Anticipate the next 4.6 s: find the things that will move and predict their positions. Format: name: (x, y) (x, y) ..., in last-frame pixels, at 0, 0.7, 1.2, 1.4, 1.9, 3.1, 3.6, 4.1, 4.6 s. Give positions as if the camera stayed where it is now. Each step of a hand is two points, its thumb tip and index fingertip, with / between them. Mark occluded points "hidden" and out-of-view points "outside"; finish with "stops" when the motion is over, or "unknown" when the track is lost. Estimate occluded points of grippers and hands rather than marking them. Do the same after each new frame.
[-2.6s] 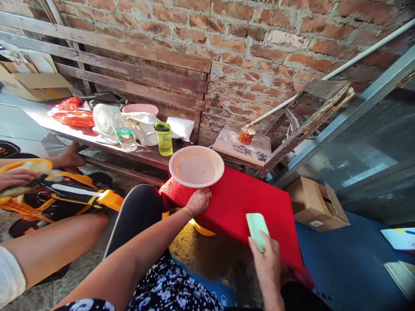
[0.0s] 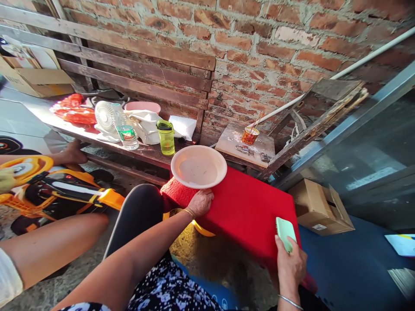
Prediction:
mint green scrub brush: (286, 234) (298, 242) (255, 226) (274, 232) (272, 233) (249, 217) (232, 206) (223, 199) (277, 218)
left hand: (209, 199)/(212, 202) (208, 199)/(212, 202) (208, 199)/(211, 202) (208, 199)/(212, 202) (208, 200)/(211, 203) (196, 205)/(201, 204) (196, 205)/(202, 199) (197, 206)/(201, 199) (209, 217)/(213, 206)
right hand: (279, 234)/(286, 236) (292, 241)/(299, 245) (250, 235)/(256, 228) (269, 237)/(275, 233) (269, 237)/(273, 234) (243, 221)/(249, 218) (227, 210)/(233, 208) (219, 205)/(224, 202) (270, 217)/(276, 222)

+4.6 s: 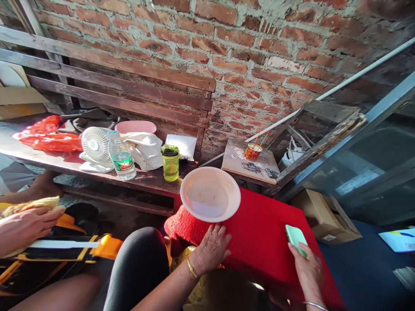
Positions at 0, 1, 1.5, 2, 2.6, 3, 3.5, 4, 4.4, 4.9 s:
mint green scrub brush: (297, 239) (279, 238) (256, 237) (257, 220) (253, 207) (280, 211) (275, 203) (276, 245) (283, 248) (241, 244)
left hand: (229, 252)/(230, 236) (237, 253)/(235, 228) (236, 252)/(234, 228) (237, 254)/(235, 229) (235, 257)/(235, 234) (235, 259)/(236, 236) (229, 257)/(235, 237) (225, 245)/(228, 234) (211, 236)/(217, 230) (204, 230)/(207, 227)
right hand: (291, 240)/(295, 242) (276, 245)/(277, 241) (256, 245)/(256, 238) (254, 227)/(255, 223) (251, 213)/(252, 210) (275, 210)/(278, 213) (272, 206)/(274, 207) (274, 251)/(275, 249) (279, 253)/(281, 252) (242, 256)/(243, 250)

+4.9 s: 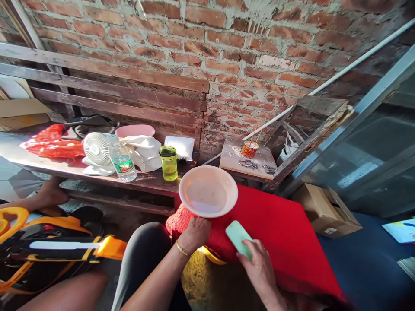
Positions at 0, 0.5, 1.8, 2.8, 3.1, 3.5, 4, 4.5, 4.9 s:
mint green scrub brush: (240, 239) (224, 244) (232, 243) (234, 227) (299, 245) (278, 244) (316, 249) (285, 221) (274, 216)
left hand: (204, 228)/(207, 224) (203, 228)/(204, 227) (201, 226)/(204, 224) (204, 228)/(209, 224) (215, 233)/(220, 232) (225, 229)/(229, 225) (224, 229)/(227, 225) stops
right hand: (240, 250)/(242, 245) (224, 255)/(225, 249) (233, 256)/(234, 252) (234, 236)/(236, 233) (296, 251)/(299, 251) (278, 252)/(278, 250) (312, 251)/(312, 252) (284, 230)/(283, 228) (273, 225)/(274, 224)

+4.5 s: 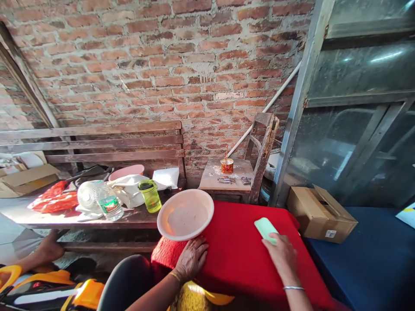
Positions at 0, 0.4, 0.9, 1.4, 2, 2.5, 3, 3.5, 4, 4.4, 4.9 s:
mint green scrub brush: (267, 231) (253, 227) (295, 233) (317, 250) (325, 261) (299, 256) (250, 225) (219, 205) (287, 212) (242, 216) (300, 230)
right hand: (267, 240)/(268, 239) (252, 237)/(255, 236) (292, 237)/(296, 240) (312, 252)/(317, 256) (324, 260)/(329, 266) (297, 263)/(303, 264) unknown

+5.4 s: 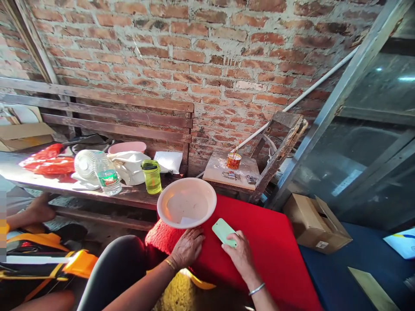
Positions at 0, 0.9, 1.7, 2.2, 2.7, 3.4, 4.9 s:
mint green scrub brush: (225, 232) (233, 220) (226, 241) (341, 285) (305, 270) (266, 253) (227, 226)
right hand: (228, 243)/(229, 240) (234, 229)/(236, 228) (229, 253)/(230, 250) (336, 285)/(340, 292) unknown

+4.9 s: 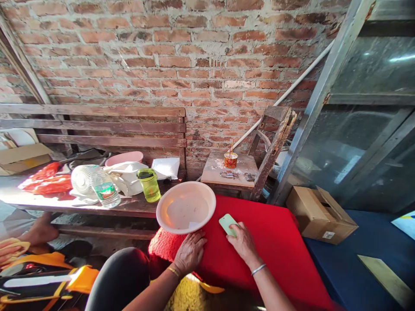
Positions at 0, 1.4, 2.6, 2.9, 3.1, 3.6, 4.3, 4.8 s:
mint green scrub brush: (229, 225) (280, 245) (333, 297) (315, 275) (278, 255) (323, 269) (332, 273) (324, 267)
right hand: (232, 235)/(230, 228) (277, 254)/(277, 249) (328, 310)/(326, 300) (311, 284)/(311, 277) (279, 266)/(276, 256) (316, 273)/(320, 270) (323, 271)/(327, 271) (316, 269)/(319, 267)

